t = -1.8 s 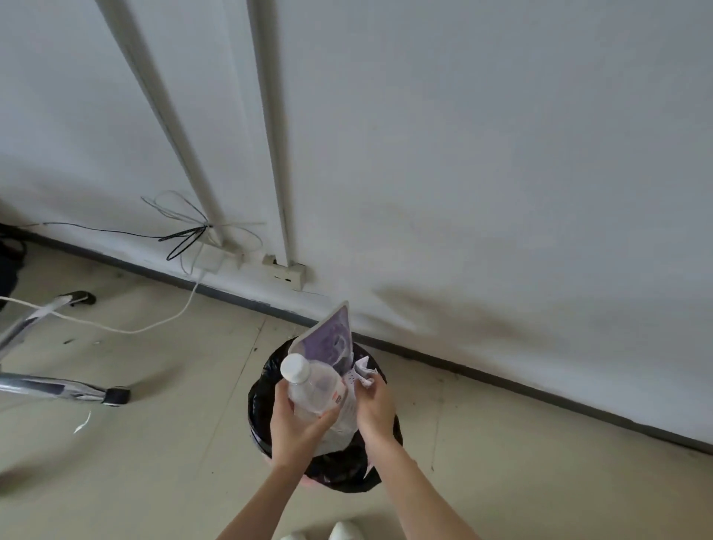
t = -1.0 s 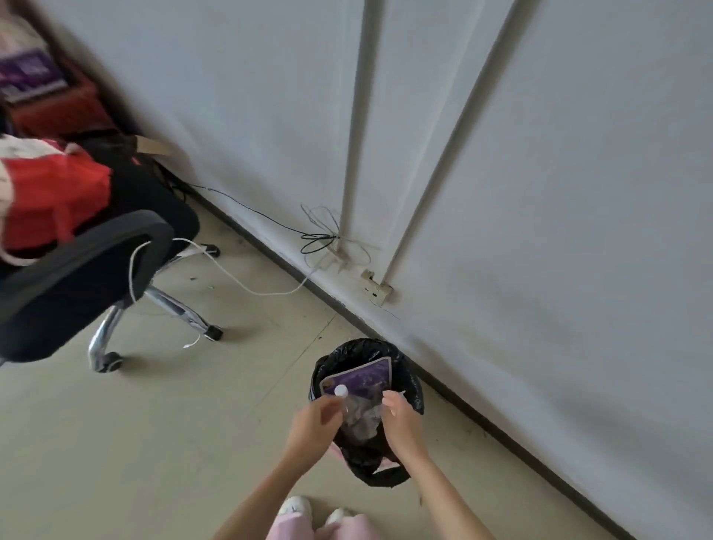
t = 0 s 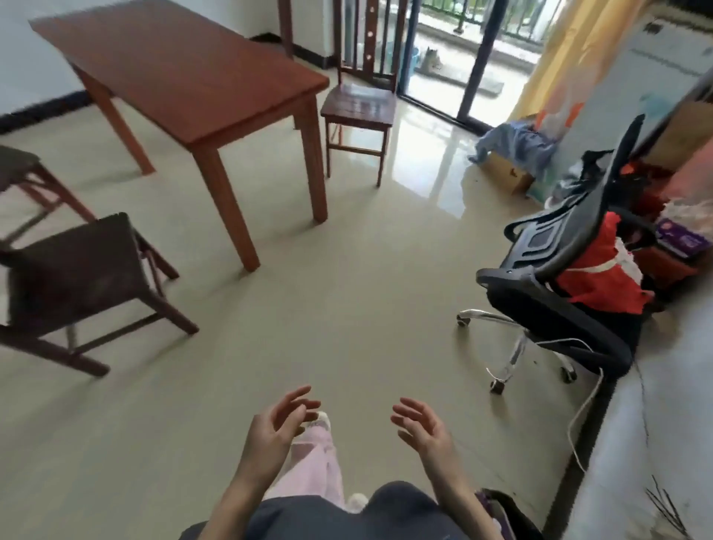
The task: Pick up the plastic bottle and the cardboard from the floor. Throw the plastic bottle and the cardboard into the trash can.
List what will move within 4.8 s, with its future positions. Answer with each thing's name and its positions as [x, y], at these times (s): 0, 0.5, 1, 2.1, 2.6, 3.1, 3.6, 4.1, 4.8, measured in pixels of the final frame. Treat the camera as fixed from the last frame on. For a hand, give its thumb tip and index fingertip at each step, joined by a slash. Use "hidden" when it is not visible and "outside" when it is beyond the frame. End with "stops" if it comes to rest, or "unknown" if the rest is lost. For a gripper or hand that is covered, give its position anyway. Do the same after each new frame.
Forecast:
wooden slat-back chair: [361, 95] [361, 95] [361, 95] [361, 95] [361, 95] [361, 95] [361, 95] [355, 92] [358, 113]
left hand: [302, 409]/[314, 392] [154, 419]/[158, 406] [219, 230]/[226, 219] [398, 55]/[403, 53] [427, 42]/[431, 38] outside outside outside outside
right hand: [403, 422]/[396, 405] [266, 362]/[260, 351] [305, 280]/[305, 275] [430, 114]/[430, 107] [473, 32]/[472, 27] [473, 27]/[470, 26] outside outside outside

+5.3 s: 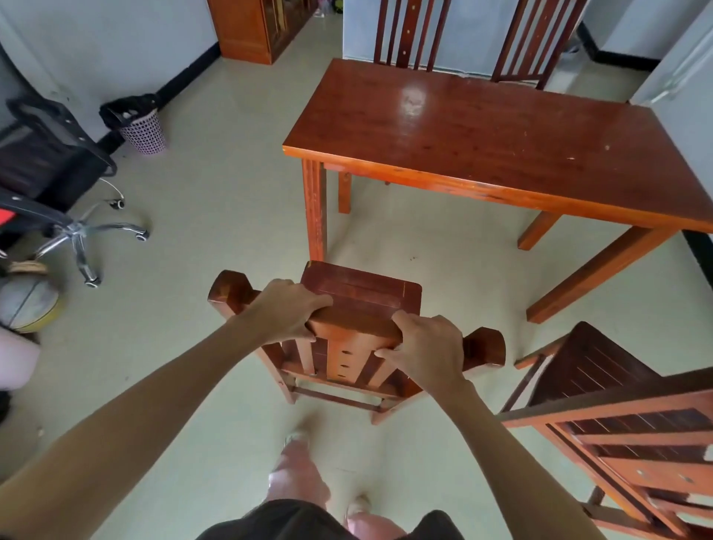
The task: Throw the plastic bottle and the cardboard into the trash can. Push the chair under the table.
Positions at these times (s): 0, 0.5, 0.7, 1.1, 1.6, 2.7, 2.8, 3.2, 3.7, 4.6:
wooden slat-back chair: [354, 334] [350, 291] [354, 275] [366, 247] [375, 232] [393, 232] stops
wooden slat-back chair: [618, 418] [618, 418] [618, 418] [618, 418] [618, 418] [618, 418] [618, 418] [618, 418] [618, 418] [601, 425]
left hand: [329, 323]/[332, 301] [308, 243]/[310, 230] [317, 218]/[321, 208] [343, 188]/[347, 177] [363, 165]/[363, 153] [403, 225]/[412, 222] [392, 287]/[404, 286] [453, 480]/[466, 491] outside outside
right hand: [371, 358]/[398, 338] [346, 278]/[366, 262] [352, 252]/[371, 237] [373, 212]/[389, 196] [394, 185]/[410, 168] [437, 260]/[438, 252] [427, 326]/[429, 311] outside outside outside

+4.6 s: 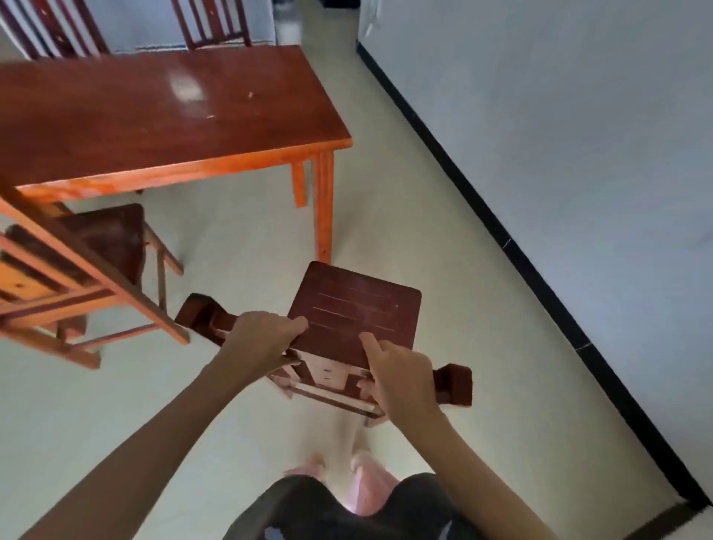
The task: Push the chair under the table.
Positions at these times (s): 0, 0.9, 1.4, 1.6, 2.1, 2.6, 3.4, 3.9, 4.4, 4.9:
wooden slat-back chair: [343, 345] [288, 324] [274, 287] [268, 271] [263, 248] [265, 248] [244, 261] stops
left hand: [292, 373]/[291, 339] [263, 301]/[250, 288] [246, 238]/[233, 226] [229, 211]/[215, 199] [212, 162]/[200, 152] [216, 153]/[206, 143] [319, 145]/[327, 142] [396, 195]/[408, 187] [404, 114]/[411, 107] [394, 36]/[399, 28]
right hand: [360, 396]/[367, 355] [319, 316]/[321, 284] [297, 248]/[298, 219] [276, 219]/[277, 192] [257, 172]/[259, 150] [259, 166]/[260, 144] [379, 204]/[368, 190] [472, 218]/[465, 200] [454, 119]/[448, 110] [432, 67]/[427, 60]

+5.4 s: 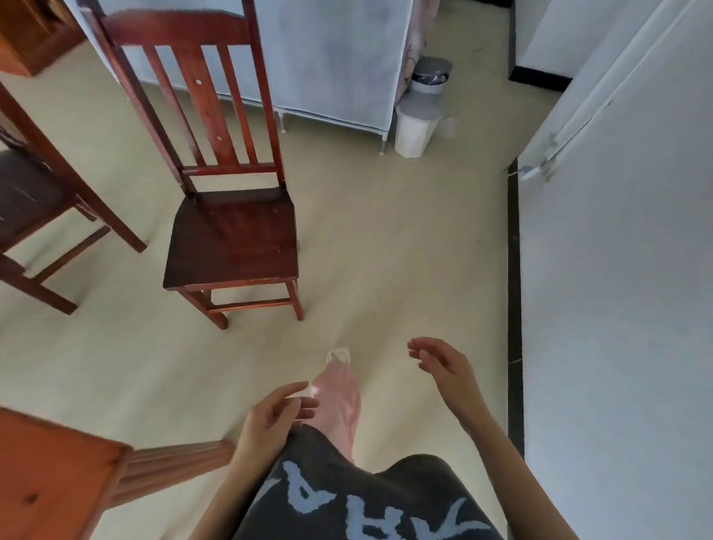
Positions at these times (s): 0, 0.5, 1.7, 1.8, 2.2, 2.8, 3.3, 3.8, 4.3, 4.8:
wooden slat-back chair: [228, 195] [228, 195] [228, 195] [228, 195] [228, 195] [221, 179] [214, 169] [194, 166] [186, 167] [152, 189]
left hand: [296, 400]/[311, 388] [330, 135]/[340, 127] outside outside outside [201, 33]/[191, 34] [218, 48]/[215, 43] [197, 59]/[192, 57] [190, 75]/[190, 77] [140, 106]/[138, 110]
right hand: [421, 355]/[408, 346] [413, 202]/[405, 194] [280, 24]/[275, 20] [260, 23]/[255, 18] outside [168, 37]/[162, 43] [165, 34]/[157, 31] [168, 50]/[138, 45] [162, 63]/[133, 45] [114, 94]/[81, 77]

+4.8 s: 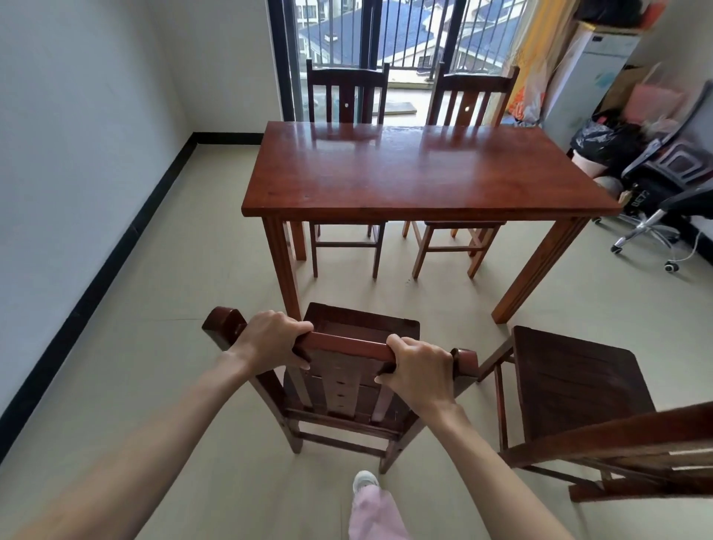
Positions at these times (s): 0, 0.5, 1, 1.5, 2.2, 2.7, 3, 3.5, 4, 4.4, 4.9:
wooden slat-back chair: [348, 376] [353, 300] [352, 265] [343, 260] [345, 263] [348, 270] stops
wooden slat-back chair: [602, 412] [602, 412] [602, 412] [602, 412] [602, 412] [602, 412] [602, 412] [602, 412] [602, 412] [602, 412] outside
left hand: [311, 359]/[298, 341] [327, 266]/[318, 250] [340, 220]/[332, 209] [325, 212]/[316, 202] [331, 209]/[327, 190] [373, 336]/[385, 335] [426, 411]/[436, 421] outside outside outside outside
right hand: [380, 392]/[397, 365] [382, 282]/[394, 258] [384, 227]/[392, 207] [371, 223]/[378, 201] [370, 203]/[378, 185] [425, 376]/[427, 363] outside outside outside outside outside

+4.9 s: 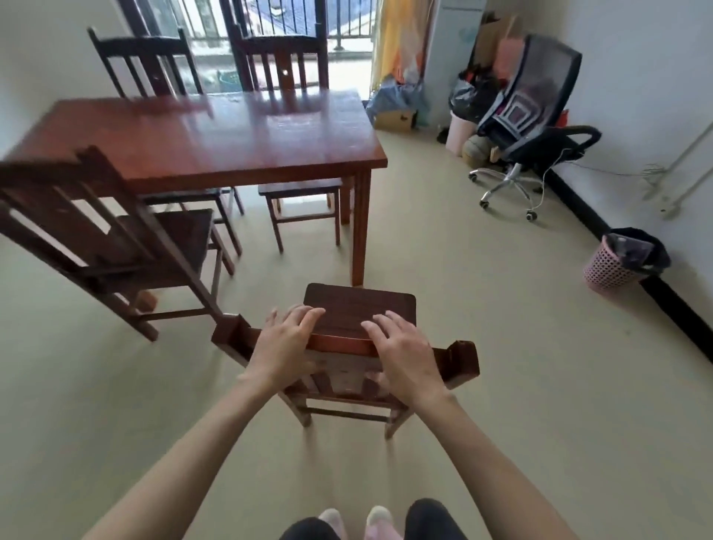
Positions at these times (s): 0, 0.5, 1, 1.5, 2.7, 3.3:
wooden slat-back chair: [351, 351] [347, 353] [309, 351] [309, 331] [298, 240] [295, 230]
left hand: [325, 364]/[321, 315] [304, 353]/[299, 341] [266, 353]/[256, 342] [273, 328]/[260, 307] [267, 204]/[257, 185] [257, 183]/[249, 165]
right hand: [373, 377]/[368, 330] [368, 359]/[368, 347] [322, 346]/[325, 327] [328, 332]/[337, 306] [307, 201]/[313, 179] [296, 182]/[303, 162]

